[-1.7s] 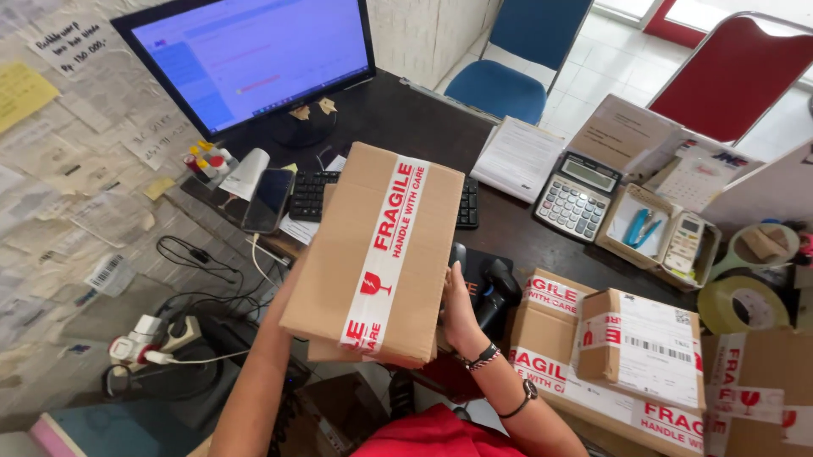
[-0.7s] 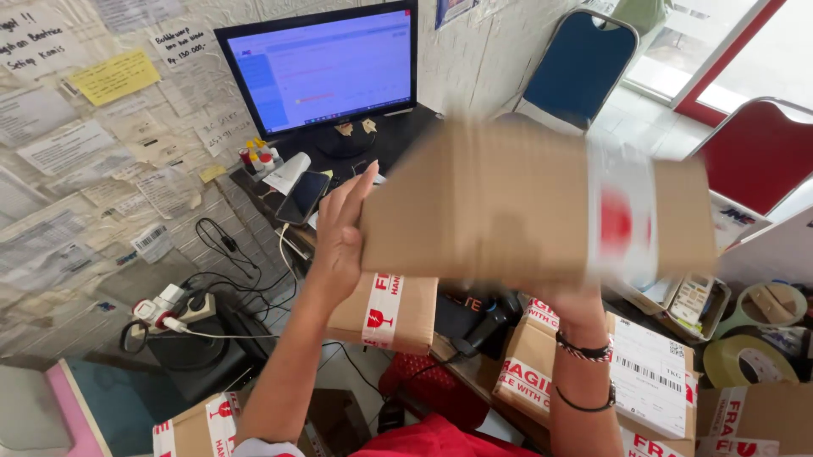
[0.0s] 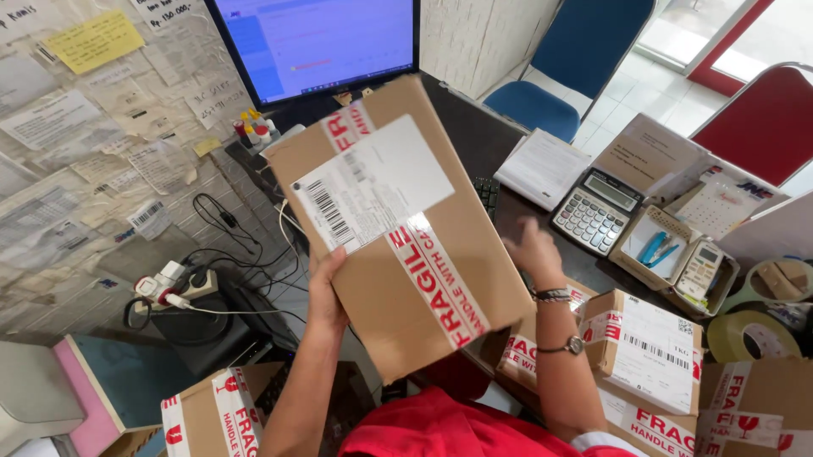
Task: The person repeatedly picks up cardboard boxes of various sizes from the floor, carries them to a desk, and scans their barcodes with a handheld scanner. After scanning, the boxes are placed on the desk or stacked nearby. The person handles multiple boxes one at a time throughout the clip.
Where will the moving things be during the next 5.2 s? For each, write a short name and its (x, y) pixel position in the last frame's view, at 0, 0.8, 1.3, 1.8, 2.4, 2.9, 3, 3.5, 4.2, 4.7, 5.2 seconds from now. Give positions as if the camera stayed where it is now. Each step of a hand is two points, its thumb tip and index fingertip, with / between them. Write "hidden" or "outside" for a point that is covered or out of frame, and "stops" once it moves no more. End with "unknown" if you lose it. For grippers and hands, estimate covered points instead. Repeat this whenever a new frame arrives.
large flat cardboard box with one fragile tape stripe: (396, 228) (406, 222) (386, 227) (362, 217) (409, 222) (423, 235) (422, 236) (450, 239) (551, 238) (627, 273) (664, 308)
black handheld barcode scanner: hidden hidden (497, 273) (483, 274) (518, 300) (528, 236) (530, 242) (602, 276) (719, 405) (662, 430) (666, 439)
left hand: (341, 252)/(337, 224) (371, 272)/(338, 249) (345, 210)/(335, 149) (374, 201)/(359, 124) (394, 222)/(382, 144) (370, 298)/(306, 206) (374, 330)/(290, 231) (378, 302)/(345, 261) (443, 227)/(454, 235) (498, 255)/(523, 272) (522, 272)/(547, 292)
right hand: (504, 240)/(525, 223) (442, 277)/(444, 273) (476, 284)/(494, 275) (474, 301)/(482, 280) (497, 322)/(507, 299) (507, 249)/(502, 232) (509, 254)/(504, 236) (560, 292)/(561, 263) (678, 395)/(689, 390) (661, 438)/(654, 415) (662, 453)/(670, 422)

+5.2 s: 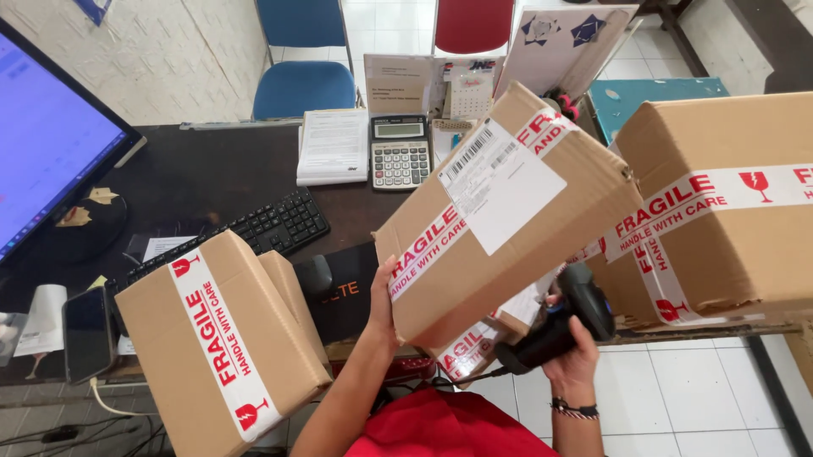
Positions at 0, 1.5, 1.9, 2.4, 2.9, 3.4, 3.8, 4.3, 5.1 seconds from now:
large flat cardboard box with one fragile tape stripe: (508, 218) (702, 161) hidden hidden hidden hidden hidden hidden hidden
medium oblong cardboard box with fragile tape: (222, 343) (222, 343) (222, 343) (242, 353) (257, 365) (183, 329) (188, 355) (216, 335) (412, 201)
black handheld barcode scanner: (572, 315) (494, 314) (368, 296) (376, 311) (400, 277) (359, 324) (382, 316) (404, 307) (418, 243)
left hand: (394, 258)/(425, 258) (465, 263)/(431, 205) (275, 377)/(223, 378) (247, 419)/(208, 417) (288, 393)/(190, 397) (203, 422)/(161, 409) (205, 447)/(162, 427) (221, 420)/(186, 394) (350, 236)/(364, 232)
right hand: (578, 320)/(568, 290) (471, 342)/(467, 318) (367, 330)/(356, 300) (383, 342)/(367, 313) (406, 320)/(366, 266) (364, 372)/(346, 346) (385, 359)/(364, 335) (407, 351)/(380, 322) (399, 261)/(402, 245)

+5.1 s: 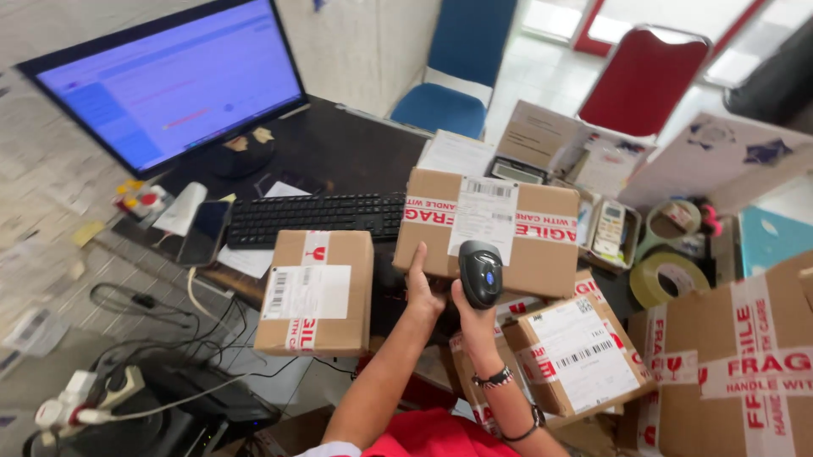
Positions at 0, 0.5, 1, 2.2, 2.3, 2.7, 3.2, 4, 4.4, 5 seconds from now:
medium oblong cardboard box with fragile tape: (489, 232) (504, 229) (510, 246) stops
squarish cardboard box with fragile tape: (315, 292) (315, 292) (315, 292) (325, 297) (325, 298) (336, 264) (500, 214) (526, 204) (522, 201) (506, 163)
black handheld barcode scanner: (480, 273) (481, 259) (487, 250) (318, 330) (321, 326) (427, 262) (572, 274) (587, 254) (559, 254) (388, 253)
left hand: (420, 243)/(433, 243) (439, 238)/(455, 246) (438, 243)/(446, 257) (339, 347)/(305, 348) (335, 347)/(303, 349) (322, 333)/(314, 312) (417, 219)/(441, 232) (446, 186)/(452, 202) (440, 185)/(438, 187) (393, 285)/(384, 264)
right hand: (456, 283)/(465, 269) (460, 269)/(468, 257) (469, 263)/(468, 254) (343, 349)/(361, 339) (345, 347)/(359, 335) (420, 286)/(426, 268) (549, 280)/(565, 260) (578, 256)/(591, 240) (542, 264)/(561, 243) (392, 277)/(385, 253)

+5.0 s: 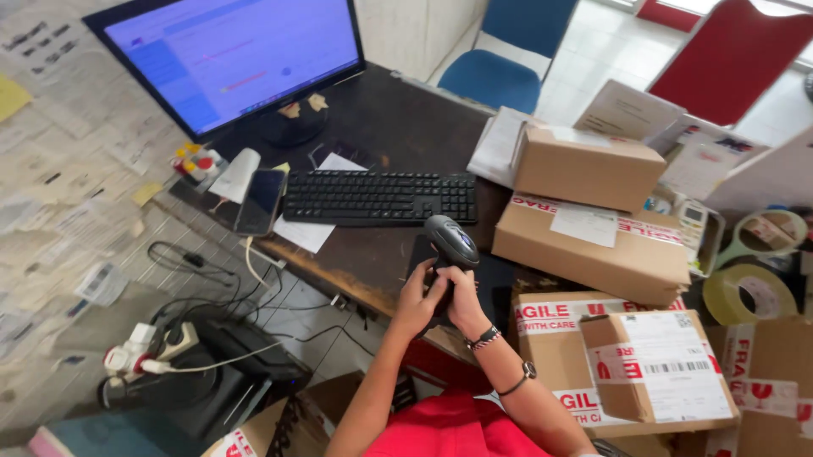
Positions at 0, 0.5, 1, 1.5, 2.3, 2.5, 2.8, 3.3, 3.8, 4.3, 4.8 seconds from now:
black handheld barcode scanner: (448, 248) (412, 257) (408, 256) (408, 256) hidden hidden hidden hidden hidden hidden hidden
left hand: (445, 280)/(435, 257) (416, 288)/(395, 264) (426, 292)/(395, 259) outside outside outside outside outside outside outside (775, 376)/(738, 358)
right hand: (444, 272)/(439, 246) (423, 280)/(426, 272) (445, 311)/(445, 296) outside outside outside outside outside outside outside outside/(804, 390)

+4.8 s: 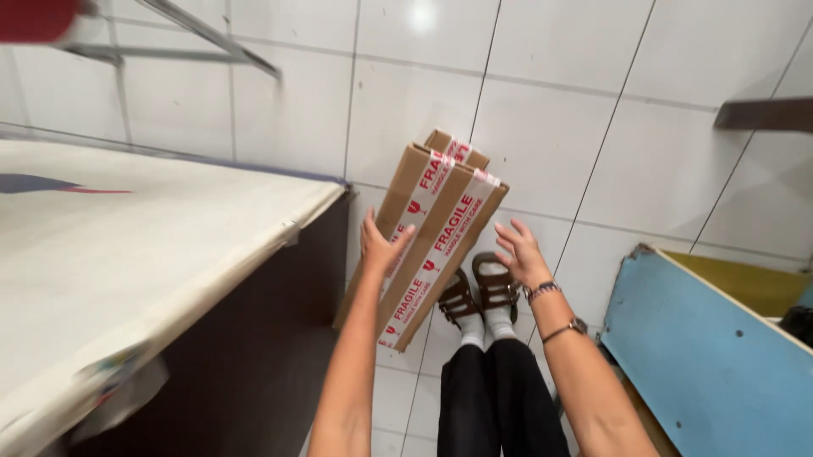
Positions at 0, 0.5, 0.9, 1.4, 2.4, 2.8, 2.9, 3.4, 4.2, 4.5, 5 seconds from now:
long flat cardboard box with two fragile tape stripes: (422, 248) (441, 214) (462, 285) (468, 309) (471, 281) (469, 349) (467, 367) outside outside outside outside
small cardboard box with fragile tape and white label: hidden hidden (479, 193) (479, 193) (473, 193) (496, 237) (502, 260) (457, 370) outside outside outside
small cardboard box with fragile tape: hidden hidden (492, 171) (514, 154) (489, 156) stops
left hand: (413, 230)/(368, 206) (427, 196)/(404, 178) (404, 239)/(415, 240) (404, 247)/(426, 255) (464, 200)/(451, 186) (479, 254)/(476, 227) (479, 273)/(479, 244) (314, 388)/(355, 353) outside outside outside
right hand: (500, 229)/(510, 220) (505, 206)/(504, 193) (489, 226)/(508, 205) (486, 217)/(488, 154) (517, 183)/(503, 181) (528, 251)/(514, 243) (532, 270)/(511, 260) (517, 357)/(486, 335) outside/(327, 450) outside outside

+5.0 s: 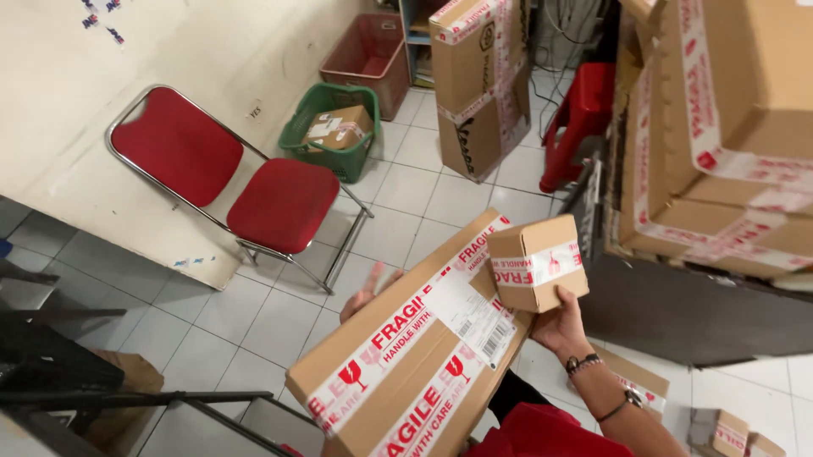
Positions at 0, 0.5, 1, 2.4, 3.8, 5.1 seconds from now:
long flat cardboard box with two fragile tape stripes: (413, 343) (426, 186) (471, 99) (486, 20) outside outside
small cardboard box with fragile tape and white label: (537, 263) (499, 91) (498, 12) (499, 10) (481, 4) outside
left hand: (358, 290)/(387, 270) (381, 203)/(383, 188) (440, 120)/(439, 119) (469, 21)/(469, 20) (457, 1)/(451, 5) outside
right hand: (558, 285)/(529, 274) (513, 115)/(505, 109) (516, 30)/(517, 14) outside outside/(497, 7) outside

